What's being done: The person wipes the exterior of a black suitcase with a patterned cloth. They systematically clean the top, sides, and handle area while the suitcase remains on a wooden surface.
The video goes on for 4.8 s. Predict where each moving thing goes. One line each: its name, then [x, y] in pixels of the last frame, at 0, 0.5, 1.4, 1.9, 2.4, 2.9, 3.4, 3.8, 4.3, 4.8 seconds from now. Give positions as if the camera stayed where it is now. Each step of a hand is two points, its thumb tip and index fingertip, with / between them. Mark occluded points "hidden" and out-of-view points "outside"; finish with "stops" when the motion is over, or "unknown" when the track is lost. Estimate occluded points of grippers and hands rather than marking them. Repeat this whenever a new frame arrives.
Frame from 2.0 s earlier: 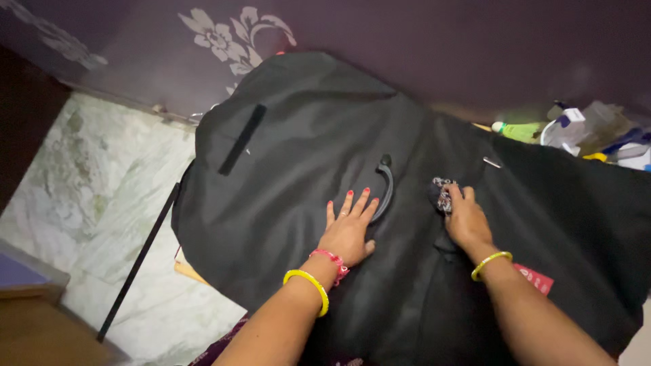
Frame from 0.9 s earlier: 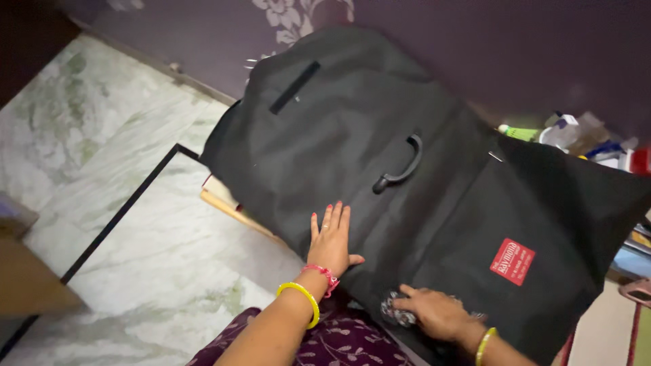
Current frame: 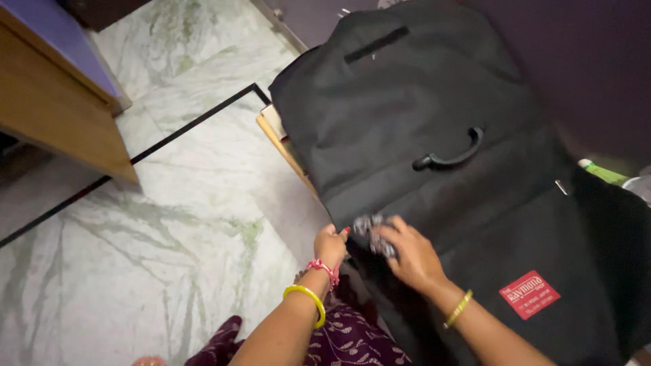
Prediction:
dark patterned cloth: [376, 235] [385, 282] [417, 206] [476, 236] [451, 265] [471, 275] [414, 298] [474, 276] [568, 252] [543, 281]
left hand: [348, 229]/[339, 241] [342, 228]/[336, 238] [341, 233]/[337, 244] [340, 233]/[336, 236] [332, 233]/[327, 235] [328, 239]/[328, 240] [395, 233]/[382, 201] [425, 255]/[428, 232] [453, 251]/[462, 238] [463, 244]/[479, 221]
right hand: [391, 256]/[375, 233] [412, 292]/[387, 276] [415, 232]/[420, 201] [477, 253]/[479, 230] [460, 280]/[451, 261] [480, 279]/[480, 268] [432, 318]/[419, 292] [486, 284]/[487, 280] [547, 277]/[561, 248] [494, 266]/[495, 238]

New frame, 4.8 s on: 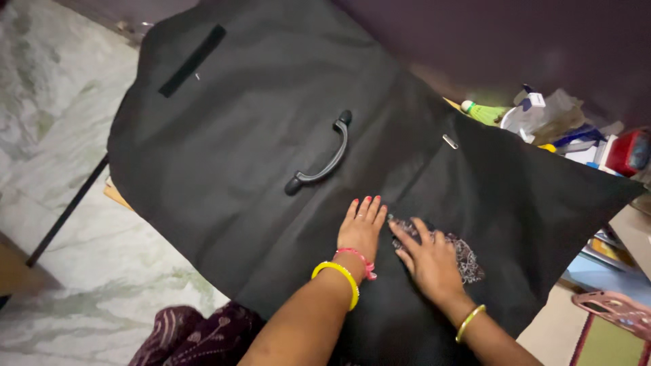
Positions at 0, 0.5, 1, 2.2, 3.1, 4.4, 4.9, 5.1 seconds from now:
dark patterned cloth: [448, 253] [445, 228] [452, 218] [426, 243] [456, 201] [429, 276] [436, 269] [420, 316]
left hand: [375, 235]/[384, 205] [370, 232]/[382, 199] [371, 235]/[383, 200] [370, 236]/[378, 203] [371, 234]/[380, 201] [378, 294]/[373, 260] [386, 308]/[380, 289] [386, 308]/[380, 290]
right hand: [402, 253]/[394, 224] [414, 220]/[411, 193] [424, 203]/[421, 181] [394, 244]/[392, 210] [451, 214]/[447, 184] [420, 293]/[411, 256] [432, 286]/[429, 249] [427, 329]/[398, 303]

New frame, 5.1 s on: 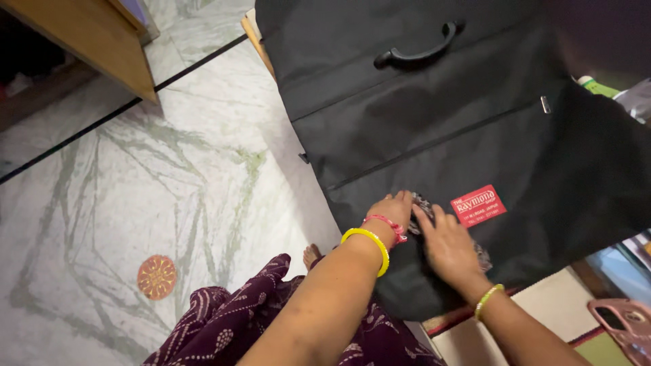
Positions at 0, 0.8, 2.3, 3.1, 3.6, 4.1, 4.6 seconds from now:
dark patterned cloth: [432, 222] [498, 210] [375, 181] [390, 213] [393, 213] [387, 204] [389, 206]
left hand: [404, 211]/[406, 198] [400, 228]/[400, 222] [350, 190]/[345, 204] [352, 195]/[346, 202] stops
right hand: [432, 235]/[419, 204] [472, 228]/[494, 193] [382, 202]/[365, 170] [384, 229]/[354, 216] [383, 228]/[356, 217] [371, 221]/[350, 189] [375, 222]/[354, 192]

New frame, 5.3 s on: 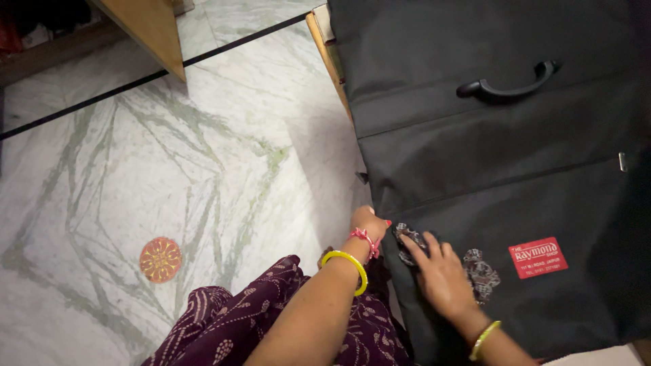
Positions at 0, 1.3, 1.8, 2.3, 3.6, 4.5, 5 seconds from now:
dark patterned cloth: [453, 263] [482, 296] [478, 296] [492, 320] [531, 296] [467, 241] [433, 238]
left hand: [389, 221]/[375, 219] [394, 243]/[384, 238] [385, 237]/[377, 226] [376, 236]/[378, 230] [371, 235]/[366, 229] [381, 196]/[369, 205] [380, 198]/[368, 205]
right hand: [421, 273]/[403, 234] [443, 308]/[429, 262] [446, 313]/[424, 279] [475, 355]/[450, 319] [491, 285]/[480, 260] [429, 248]/[424, 214] [403, 257]/[388, 222]

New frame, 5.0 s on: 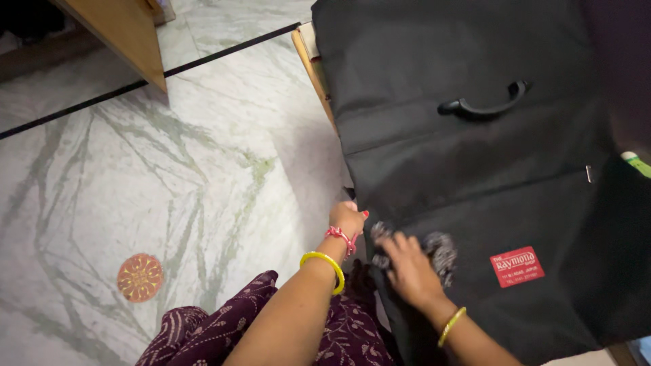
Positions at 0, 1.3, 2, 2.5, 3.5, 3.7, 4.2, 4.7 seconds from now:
dark patterned cloth: [422, 254] [417, 229] [424, 254] [461, 252] [442, 306] [476, 273] [515, 324] [564, 280]
left hand: [368, 213]/[357, 220] [355, 189]/[348, 195] [349, 186]/[345, 191] [375, 224]/[366, 222] [357, 233]/[356, 235] [362, 231]/[356, 233] [357, 230]/[349, 228] [383, 221]/[363, 204]
right hand: [393, 274]/[378, 239] [393, 233]/[373, 204] [404, 263]/[380, 232] [427, 256]/[420, 216] [425, 338]/[395, 319] [450, 290]/[426, 266] [481, 333]/[460, 298] [551, 290]/[564, 255]

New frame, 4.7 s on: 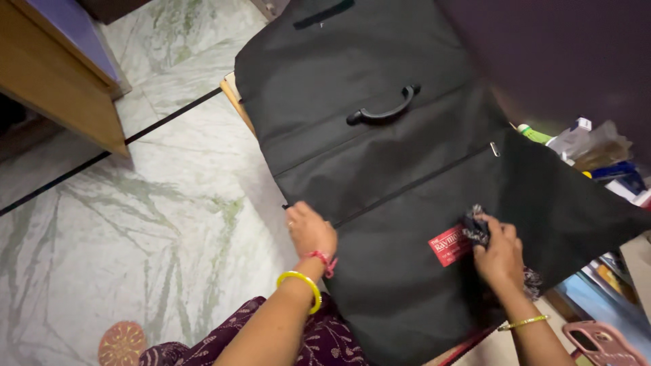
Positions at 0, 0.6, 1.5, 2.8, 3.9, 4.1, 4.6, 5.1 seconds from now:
dark patterned cloth: [486, 239] [451, 213] [447, 205] [480, 199] [458, 154] [471, 149] [477, 154] [481, 165]
left hand: [327, 222]/[305, 211] [385, 240]/[391, 191] [403, 236]/[395, 183] [403, 240]/[396, 190] [402, 243]/[399, 198] [395, 242]/[399, 199] [398, 240]/[400, 194] [390, 237]/[400, 196]
right hand: [479, 250]/[481, 217] [428, 216]/[444, 186] [429, 206]/[428, 179] [482, 171]/[494, 157] [461, 128]/[468, 111] [478, 116]/[489, 103] [485, 127]/[498, 119] [489, 140]/[502, 131]

